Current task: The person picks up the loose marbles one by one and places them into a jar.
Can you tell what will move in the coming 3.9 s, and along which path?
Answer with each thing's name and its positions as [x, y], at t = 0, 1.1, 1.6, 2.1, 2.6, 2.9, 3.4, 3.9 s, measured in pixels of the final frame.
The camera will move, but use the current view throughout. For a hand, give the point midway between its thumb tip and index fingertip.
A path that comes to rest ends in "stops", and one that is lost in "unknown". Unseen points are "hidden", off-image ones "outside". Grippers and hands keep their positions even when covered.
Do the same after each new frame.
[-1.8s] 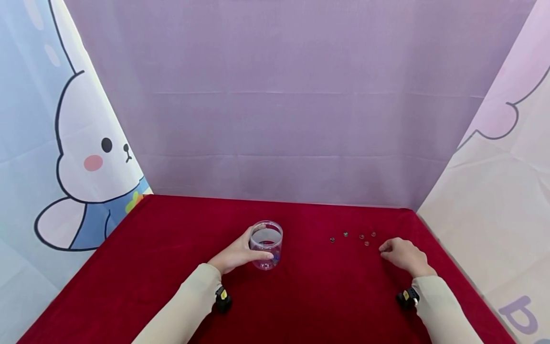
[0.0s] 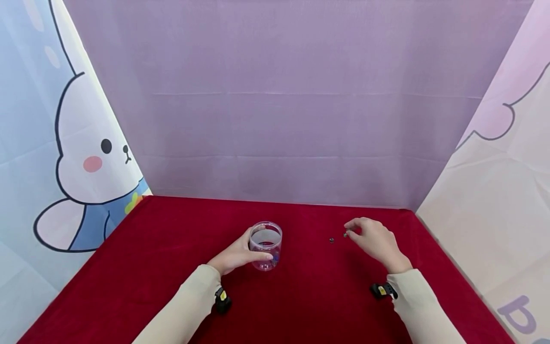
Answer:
small glass marble: [347, 228] [307, 223] [292, 222] [280, 225] [273, 225] hidden hidden hidden
right hand: [345, 233] [304, 226] [288, 225] [277, 228] [270, 228] [270, 228] [275, 227] [287, 226]

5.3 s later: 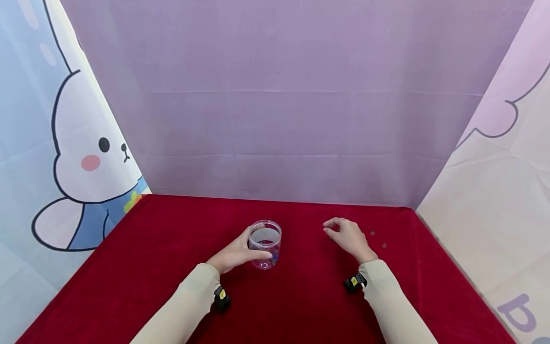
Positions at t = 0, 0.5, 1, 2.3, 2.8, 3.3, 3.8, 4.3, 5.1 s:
small glass marble: hidden hidden [328, 238] [327, 235] [324, 230] [318, 226] [307, 222] [296, 222] [278, 226]
right hand: [323, 228] [325, 233] [327, 239] [325, 236] [322, 232] [315, 228] [304, 225] [293, 224] [275, 229]

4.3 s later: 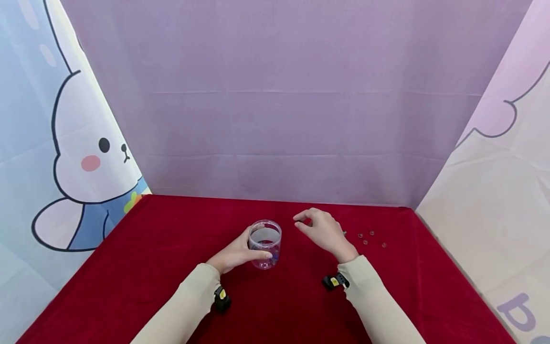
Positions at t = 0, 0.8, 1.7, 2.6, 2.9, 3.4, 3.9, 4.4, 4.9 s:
small glass marble: [297, 222] [278, 225] hidden hidden hidden hidden hidden hidden hidden
right hand: [293, 224] [275, 229] [263, 239] [272, 232] [280, 230] [297, 230] [315, 234] [337, 236] [352, 238]

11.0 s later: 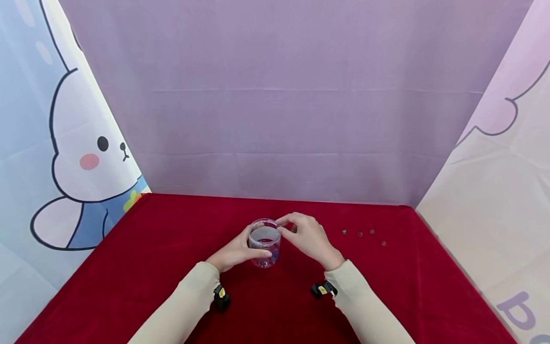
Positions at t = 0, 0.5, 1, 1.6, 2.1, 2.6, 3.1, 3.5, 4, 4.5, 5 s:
small glass marble: [278, 225] [267, 230] hidden hidden hidden hidden hidden hidden hidden hidden hidden
right hand: [275, 228] [264, 233] [263, 231] [268, 232] [279, 230] [295, 230] [310, 231] [324, 229] [338, 225] [342, 227] [341, 230]

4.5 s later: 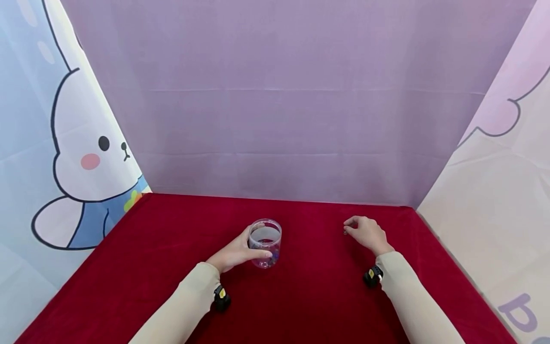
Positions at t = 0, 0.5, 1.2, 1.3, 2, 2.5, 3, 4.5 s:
small greenish glass marble: [345, 232] [345, 232] [344, 231] [344, 231] [344, 230] [341, 228] [338, 226] [303, 224]
right hand: [343, 227] [342, 230] [343, 232] [343, 231] [343, 231] [340, 228] [337, 227] [302, 227]

